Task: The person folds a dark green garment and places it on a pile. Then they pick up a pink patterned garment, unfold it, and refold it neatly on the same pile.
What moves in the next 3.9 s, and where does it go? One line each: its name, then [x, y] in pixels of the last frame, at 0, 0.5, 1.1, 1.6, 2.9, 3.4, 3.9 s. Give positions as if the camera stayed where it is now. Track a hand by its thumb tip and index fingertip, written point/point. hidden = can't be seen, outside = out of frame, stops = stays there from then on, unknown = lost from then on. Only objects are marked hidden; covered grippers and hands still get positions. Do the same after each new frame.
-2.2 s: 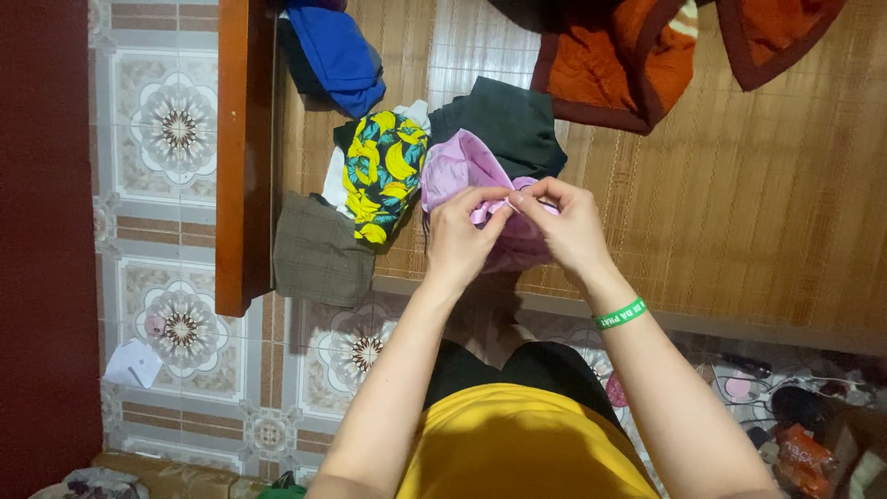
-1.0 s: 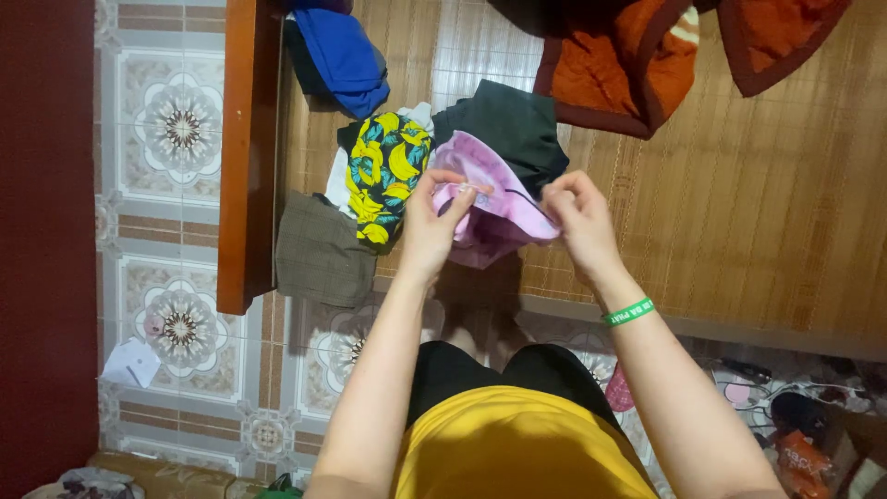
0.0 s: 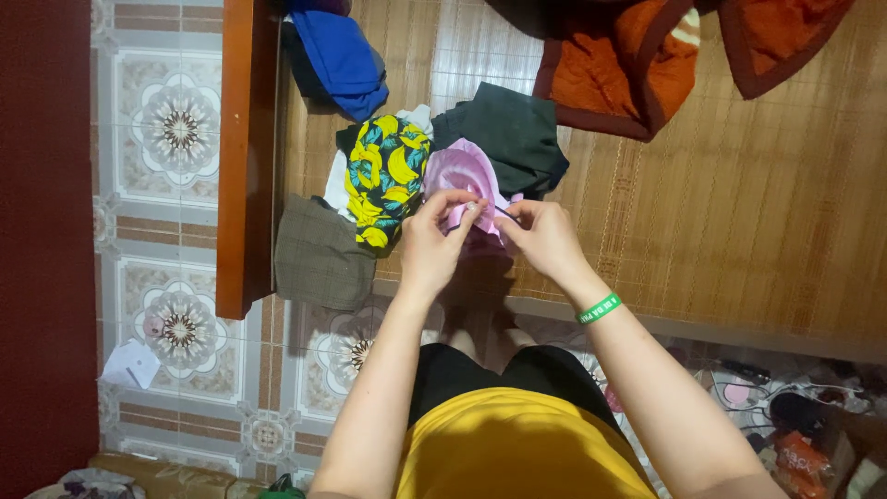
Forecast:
pink patterned pajama shirt: [468, 187] [467, 185] [468, 187] [472, 190] [469, 192] [471, 206] [484, 222]
left hand: [479, 210]/[478, 199] [491, 215]/[486, 206] [484, 210]/[493, 207] [487, 212]/[499, 209] [485, 211]/[489, 206] [438, 201]/[441, 196] [457, 197]/[462, 192]
right hand: [500, 227]/[500, 226] [500, 206]/[499, 203] [498, 213]/[497, 207] [501, 208]/[508, 202] [488, 203]/[492, 212] [508, 210]/[512, 213] [488, 226]/[495, 224]

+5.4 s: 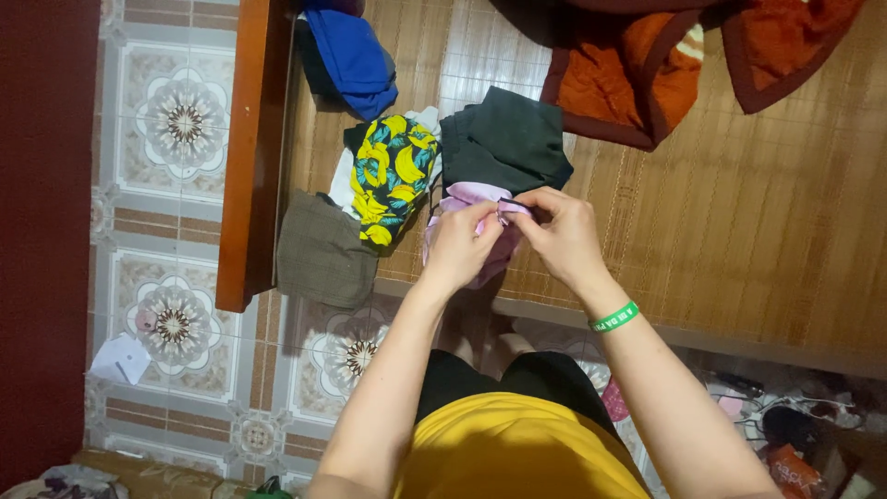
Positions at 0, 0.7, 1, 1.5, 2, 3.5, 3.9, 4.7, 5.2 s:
pink patterned pajama shirt: [482, 215] [509, 225] [511, 232] [506, 228] [518, 220] [512, 216] [509, 222] [512, 217] [520, 212]
left hand: [490, 221]/[503, 217] [438, 215]/[454, 221] [445, 202]/[438, 172] [470, 197]/[471, 176] [528, 229]/[500, 177] [487, 227]/[485, 194] [464, 190]/[482, 198] [501, 289]/[476, 256] [416, 205]/[418, 214]
right hand: [514, 220]/[512, 211] [571, 202]/[559, 190] [570, 209]/[569, 202] [541, 238]/[550, 197] [520, 202]/[518, 212] [565, 210]/[541, 191] [540, 185]/[525, 188] [593, 155]/[579, 180] [655, 158]/[655, 161]

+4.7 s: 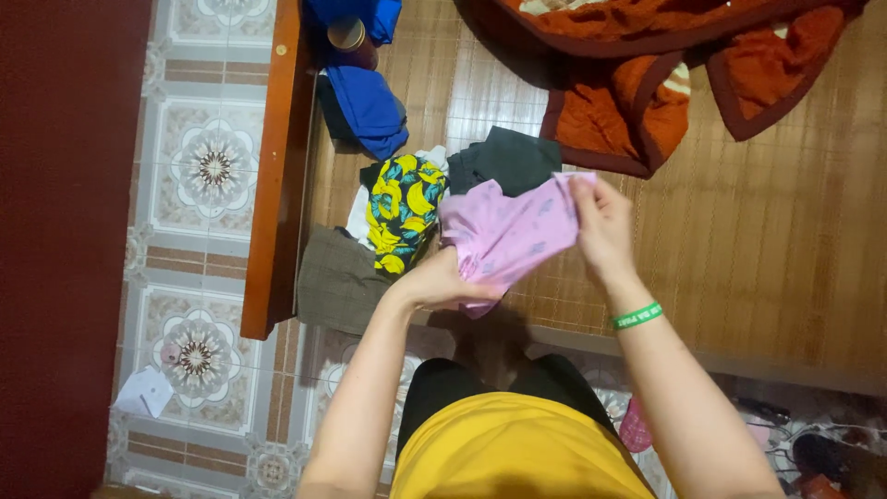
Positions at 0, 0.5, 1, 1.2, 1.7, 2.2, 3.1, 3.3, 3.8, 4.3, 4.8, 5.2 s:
pink patterned pajama shirt: [507, 236] [515, 232] [474, 233] [509, 215] [504, 212] [526, 234] [498, 243] [511, 228] [490, 233] [477, 213] [456, 228] [467, 222]
left hand: [499, 303]/[477, 276] [419, 227]/[422, 236] [501, 259]/[493, 223] [446, 247]/[449, 224] [487, 214]/[505, 206] [477, 255]/[476, 237] [471, 233]/[482, 211] [475, 247]/[477, 229] [477, 207]/[486, 213] [373, 192]/[416, 182] [402, 198]/[430, 190] [489, 226]/[480, 209]
right hand: [575, 176]/[565, 199] [636, 181]/[637, 184] [512, 231]/[502, 233] [564, 177]/[552, 179] [497, 259]/[489, 166] [565, 189]/[560, 202] [543, 249]/[546, 234] [535, 221]/[520, 216] [539, 204]/[535, 209] [545, 200]/[536, 218] [541, 260]/[550, 227] [483, 236]/[493, 190]

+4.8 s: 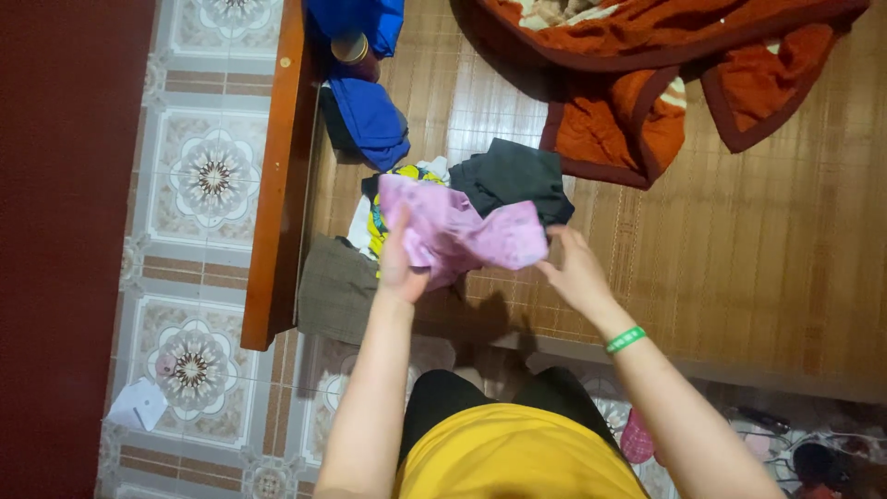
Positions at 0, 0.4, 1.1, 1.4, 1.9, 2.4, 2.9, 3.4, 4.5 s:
pink patterned pajama shirt: [455, 231] [465, 226] [495, 266] [514, 231] [519, 188] [501, 191] [508, 173] [500, 200] [441, 172]
left hand: [402, 202]/[429, 194] [488, 229]/[478, 213] [482, 256]/[495, 236] [476, 260]/[483, 224] [449, 237]/[445, 198] [408, 204]/[423, 159] [437, 181]/[422, 163] [427, 174]/[416, 185] [434, 206]/[432, 194]
right hand: [538, 264]/[548, 231] [481, 239]/[491, 194] [513, 242]/[493, 241] [552, 202]/[532, 210] [635, 144]/[614, 131] [604, 165]/[591, 155] [629, 148]/[610, 145] [566, 186]/[569, 219] [508, 210]/[516, 197]

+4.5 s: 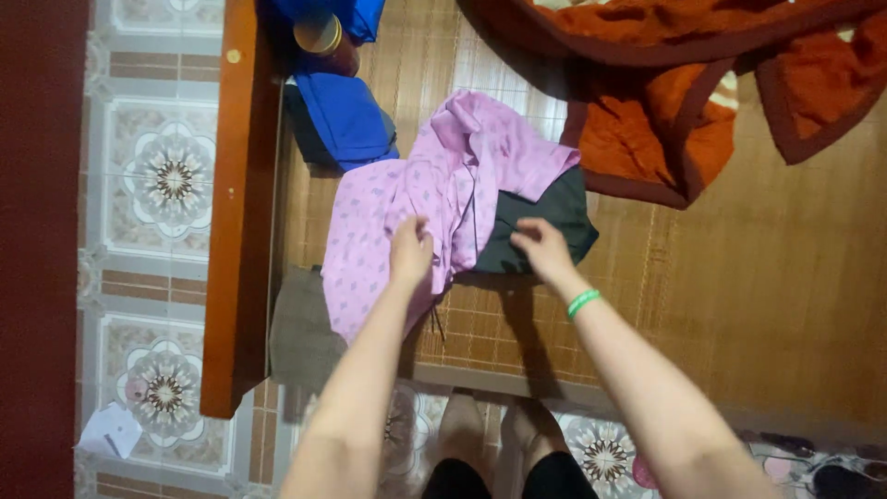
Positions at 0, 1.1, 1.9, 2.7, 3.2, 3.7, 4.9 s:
pink patterned pajama shirt: [437, 198] [444, 230] [435, 236] [446, 225] [457, 240] [463, 245] [464, 237]
left hand: [428, 236]/[426, 221] [450, 245]/[454, 242] [449, 247]/[445, 247] [501, 267]/[510, 255] [507, 289]/[514, 279] [507, 294]/[509, 284] [498, 276]/[478, 255]
right hand: [510, 240]/[518, 225] [536, 270]/[552, 237] [517, 248]/[520, 240] [520, 272]/[519, 265] [524, 290]/[524, 279] [525, 294]/[521, 283] [509, 273]/[507, 271]

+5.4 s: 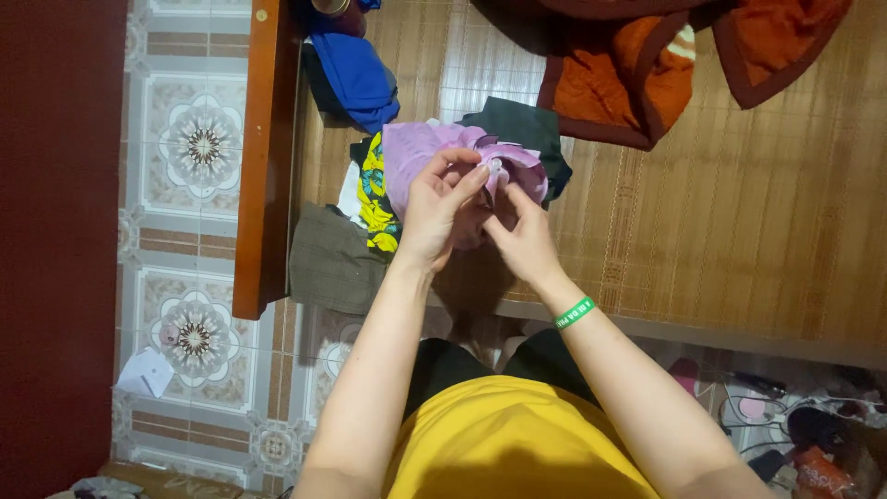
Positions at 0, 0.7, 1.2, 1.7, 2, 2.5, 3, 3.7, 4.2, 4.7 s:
pink patterned pajama shirt: [457, 159] [449, 171] [454, 177] stops
left hand: [483, 172]/[473, 156] [497, 225]/[485, 192] [478, 225]/[474, 203] [453, 213]/[449, 218] [478, 226]/[478, 226] [479, 223]/[476, 222] [480, 217]/[473, 217] [482, 216]/[474, 211] [486, 230]/[481, 223] [489, 230]/[481, 224]
right hand: [482, 216]/[490, 201] [501, 202]/[494, 201] [506, 210]/[507, 201] [512, 212]/[514, 214] [496, 226]/[498, 219] [490, 233]/[495, 227] [493, 231]/[497, 225] [497, 232]/[495, 222] [491, 238]/[498, 229] [492, 237]/[491, 231]

